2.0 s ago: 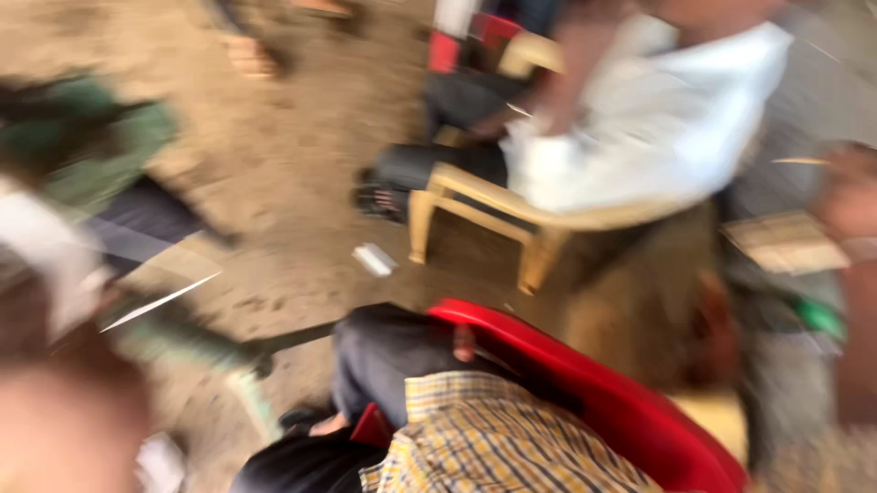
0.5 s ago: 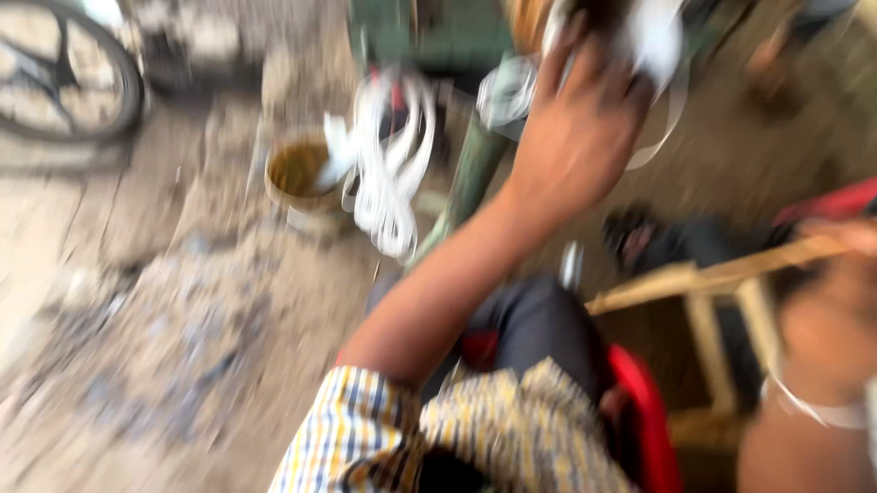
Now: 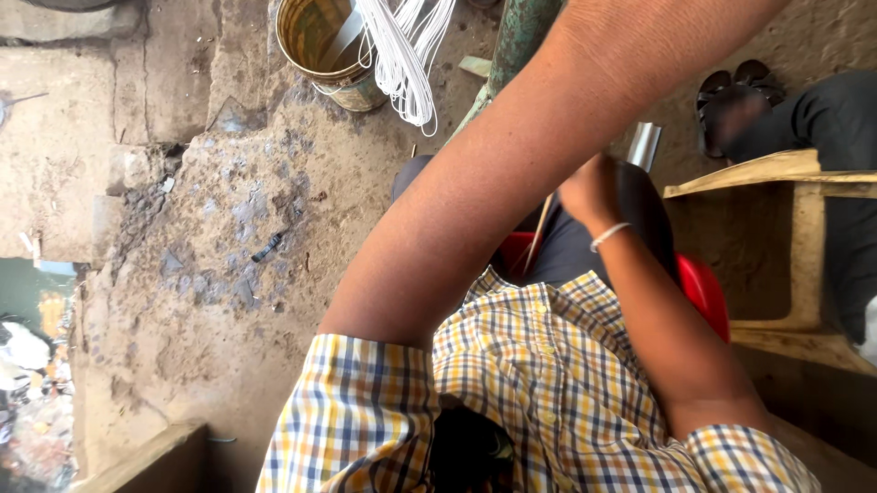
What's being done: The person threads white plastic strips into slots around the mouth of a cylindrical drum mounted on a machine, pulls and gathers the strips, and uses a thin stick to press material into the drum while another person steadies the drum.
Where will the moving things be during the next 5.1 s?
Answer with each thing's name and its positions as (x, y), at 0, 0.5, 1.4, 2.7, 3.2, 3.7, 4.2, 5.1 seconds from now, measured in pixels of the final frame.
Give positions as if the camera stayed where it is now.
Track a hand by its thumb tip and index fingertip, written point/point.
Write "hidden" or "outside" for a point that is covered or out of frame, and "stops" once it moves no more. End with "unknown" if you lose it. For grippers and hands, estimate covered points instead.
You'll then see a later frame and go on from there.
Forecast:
thin wooden stick: (539, 233) (508, 182) stops
right hand: (551, 157)/(561, 144) (600, 108)/(616, 94) outside outside outside outside outside outside

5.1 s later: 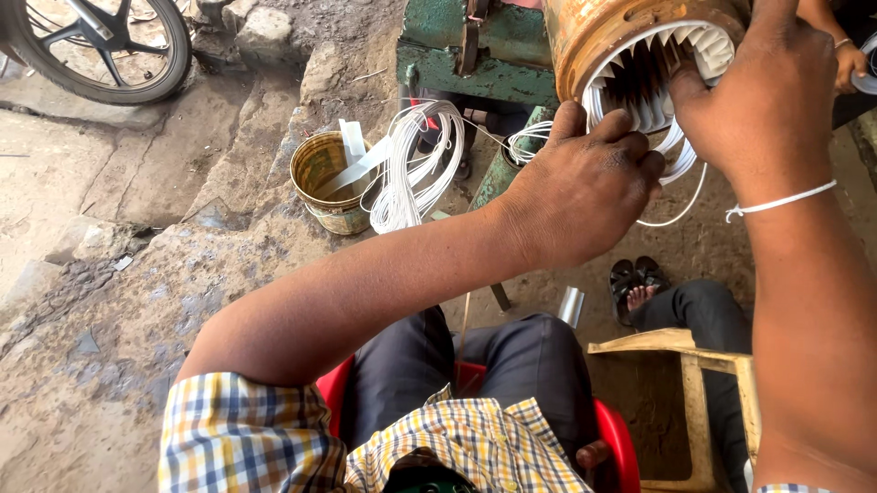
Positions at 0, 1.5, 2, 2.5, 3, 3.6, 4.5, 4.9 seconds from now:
looped bundle of white plastic strips: (674, 156) (673, 151) (668, 149) (673, 111) (657, 115) (601, 153) stops
left hand: (647, 194)/(644, 165) (653, 185)/(646, 161) (633, 184)/(640, 157) (632, 184)/(625, 153) (611, 176)/(611, 155) (570, 198)/(567, 168) (578, 183)/(574, 179) (555, 193)/(566, 164)
right hand: (692, 70)/outside (695, 73)/outside (670, 98)/(750, 36) (642, 171)/(629, 161) (628, 161)/(619, 157) (621, 168)/(631, 162) (618, 158)/(638, 151) (597, 193)/(615, 179)

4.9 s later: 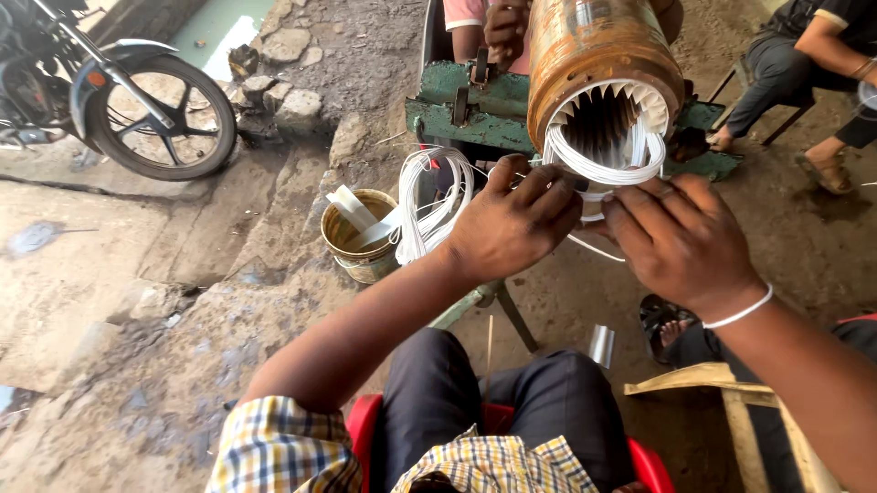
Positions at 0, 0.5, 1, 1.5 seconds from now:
looped bundle of white plastic strips: (598, 181) (604, 182) (607, 183) (620, 168)
left hand: (563, 225)/(569, 198) (575, 220)/(576, 195) (574, 212)/(574, 198) (590, 196)/(597, 175)
right hand: (602, 221)/(618, 207) (618, 216)/(624, 203) (620, 215)/(618, 190) (628, 210)/(624, 180)

